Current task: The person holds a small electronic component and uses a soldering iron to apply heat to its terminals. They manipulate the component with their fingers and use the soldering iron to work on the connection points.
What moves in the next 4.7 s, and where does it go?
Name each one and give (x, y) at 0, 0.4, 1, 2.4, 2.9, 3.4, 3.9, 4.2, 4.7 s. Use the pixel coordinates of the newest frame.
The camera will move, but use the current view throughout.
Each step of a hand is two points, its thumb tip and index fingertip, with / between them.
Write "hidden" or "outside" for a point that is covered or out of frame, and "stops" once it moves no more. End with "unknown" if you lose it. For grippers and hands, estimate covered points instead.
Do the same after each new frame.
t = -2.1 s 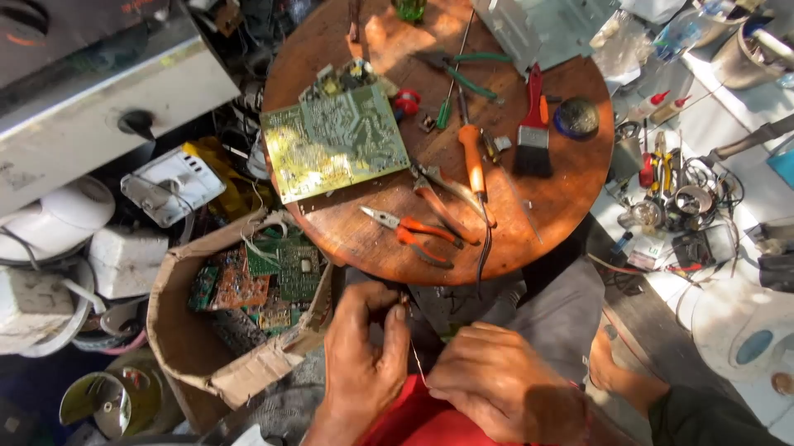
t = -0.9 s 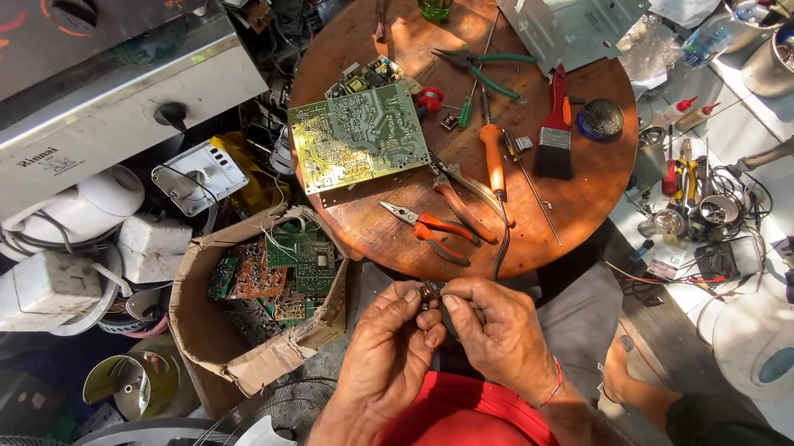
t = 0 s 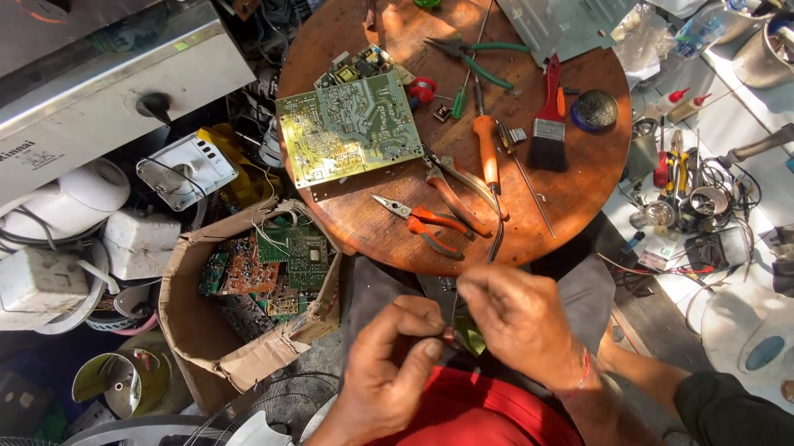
small copper-wound coil component: (448, 336) (447, 358) (444, 401) (455, 358) (428, 309) (428, 329) (416, 303) (433, 340) (442, 335)
left hand: (434, 340)/(436, 339) (433, 350)/(449, 350) (428, 397)/(432, 400) (437, 353)/(441, 363) (413, 322)/(413, 313) (404, 328)/(407, 321) (408, 325)/(412, 306) (416, 339)/(413, 337) (428, 332)/(433, 324)
right hand: (463, 288)/(465, 286) (489, 273)/(490, 277) (501, 286)/(504, 289) (487, 276)/(484, 277) (430, 362)/(430, 300) (439, 349)/(442, 346) (472, 416)/(464, 418) (515, 297)/(516, 253) (466, 323)/(451, 305)

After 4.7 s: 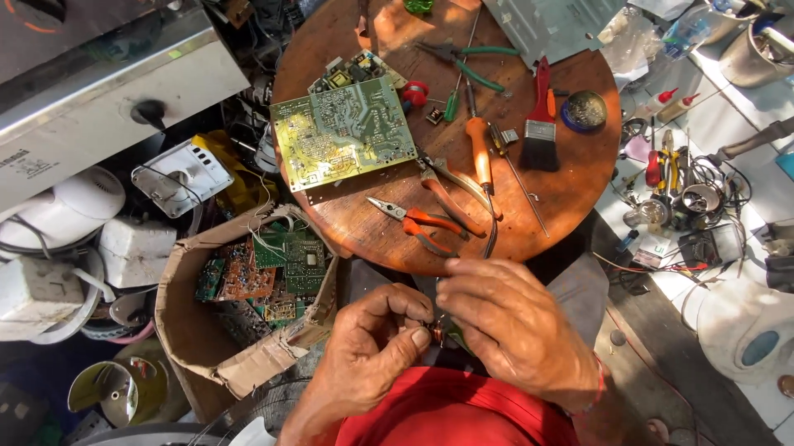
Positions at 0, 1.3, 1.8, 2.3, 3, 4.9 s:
small copper-wound coil component: (435, 331) (403, 310) (418, 310) (411, 304) (427, 309) hidden
left hand: (421, 329)/(427, 320) (388, 318)/(389, 312) (402, 321)/(400, 312) (396, 319)/(399, 308) (410, 324)/(409, 314) (428, 296)/(426, 288)
right hand: (458, 318)/(443, 301) (440, 378)/(442, 380) (426, 333)/(420, 333) (425, 372)/(423, 359) (419, 362)/(417, 307) (485, 382)/(469, 375)

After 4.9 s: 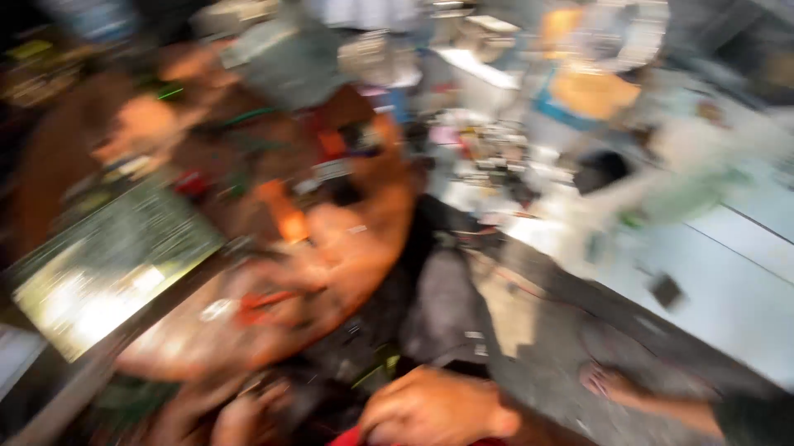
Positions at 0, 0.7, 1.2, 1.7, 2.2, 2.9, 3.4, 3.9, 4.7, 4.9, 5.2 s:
small copper-wound coil component: hidden (307, 385) (335, 445) (292, 402) (305, 425) (314, 416) (303, 398) (300, 403) (265, 382) (279, 419) (248, 411)
orange-handled soldering iron: (278, 202) (278, 202) (278, 202) (278, 202) (278, 202) (279, 208) (297, 92) (295, 102) stops
left hand: (265, 396)/(259, 390) (304, 410)/(309, 399) outside (266, 435)/(266, 423) (283, 445)/(281, 443) (310, 415)/(304, 413) (284, 398)/(300, 405) (283, 401)/(293, 411) (258, 402)/(257, 397) (264, 426)/(263, 425) (239, 429)/(235, 424)
right hand: (375, 429)/(362, 429) (342, 354)/(336, 356) (343, 346)/(355, 358) (309, 419)/(296, 382) (312, 407)/(319, 408) (307, 236)/(307, 231) (308, 121)/(324, 130) (310, 132)/(313, 125) (307, 394)/(304, 389) (305, 369)/(309, 371) (290, 436)/(267, 360)

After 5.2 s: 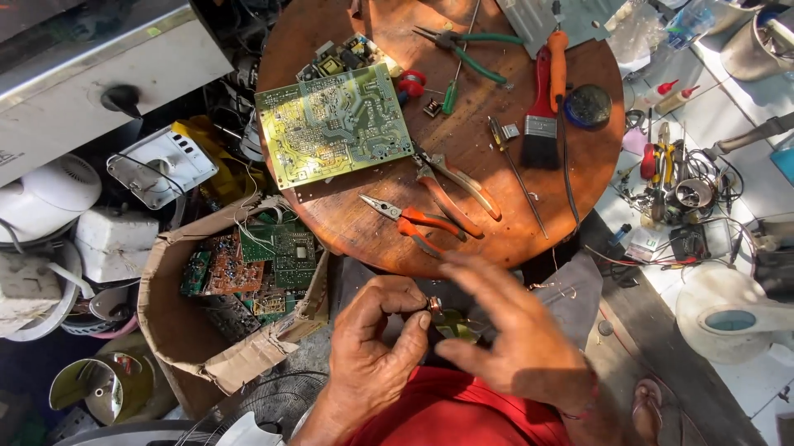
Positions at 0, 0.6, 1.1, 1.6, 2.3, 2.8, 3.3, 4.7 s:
small copper-wound coil component: (434, 305) (425, 298) (431, 306) (437, 314) (438, 334) (425, 325) (430, 316) (384, 307)
left hand: (424, 314)/(418, 308) (417, 312)/(413, 306) (444, 344)/(440, 350) (425, 324)/(420, 321) (424, 338)/(419, 335) (413, 333)/(406, 326) (418, 327)/(412, 323) (377, 313)/(364, 309)
right hand: (441, 345)/(440, 272) (443, 346)/(434, 338) (505, 300)/(489, 309) (443, 336)/(440, 275) (448, 323)/(437, 317) (448, 358)/(448, 362) (426, 345)/(421, 312) (449, 382)/(443, 376)

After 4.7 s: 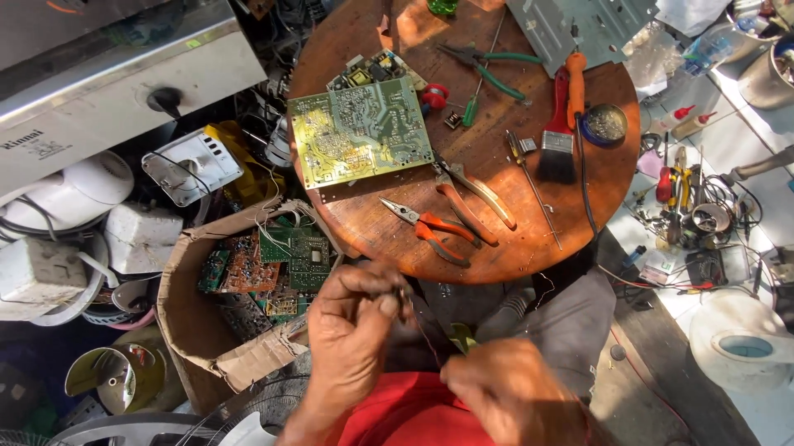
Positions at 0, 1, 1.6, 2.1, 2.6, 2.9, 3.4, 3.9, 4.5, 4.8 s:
small copper-wound coil component: (403, 299) (428, 298) (437, 299) (413, 280) (446, 308) (461, 346) (455, 331) (426, 301) (449, 304) (460, 339)
left hand: (397, 303)/(384, 299) (419, 304)/(415, 298) (428, 312)/(425, 310) (409, 298)/(405, 292) (445, 331)/(440, 315) (445, 346)/(440, 346) (442, 334)/(436, 330) (419, 316)/(410, 310) (440, 318)/(434, 311) (448, 336)/(441, 332)
right hand: (461, 376)/(454, 373) (446, 330)/(442, 330) (493, 312)/(486, 315) (517, 355)/(505, 361) (456, 328)/(452, 307) (464, 312)/(460, 310) (462, 347)/(470, 351) (477, 400)/(479, 402) (459, 343)/(458, 336) (467, 325)/(468, 324)

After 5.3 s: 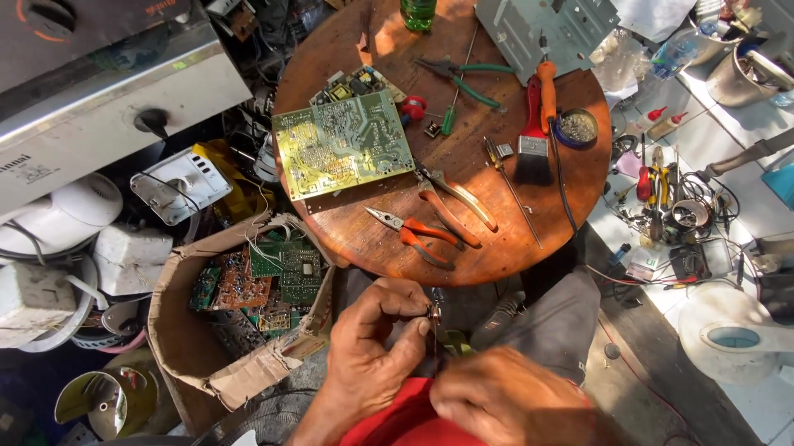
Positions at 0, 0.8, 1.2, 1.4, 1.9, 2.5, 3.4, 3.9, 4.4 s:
small copper-wound coil component: (433, 312) (447, 328) (442, 310) (454, 329) (435, 304) (441, 328) (435, 302) (437, 302) (442, 288)
left hand: (425, 324)/(419, 320) (436, 329)/(431, 322) (432, 317)/(432, 312) (442, 338)/(445, 339) (423, 314)/(414, 312) (425, 334)/(423, 328) (424, 322)/(424, 311) (434, 326)/(430, 312) (432, 296)/(431, 290)
right hand: (442, 395)/(444, 394) (454, 334)/(456, 336) (444, 385)/(459, 402) (504, 319)/(500, 332) (463, 343)/(479, 273) (454, 315)/(449, 309) (452, 374)/(443, 301) (452, 331)/(444, 328) (452, 335)/(450, 331)

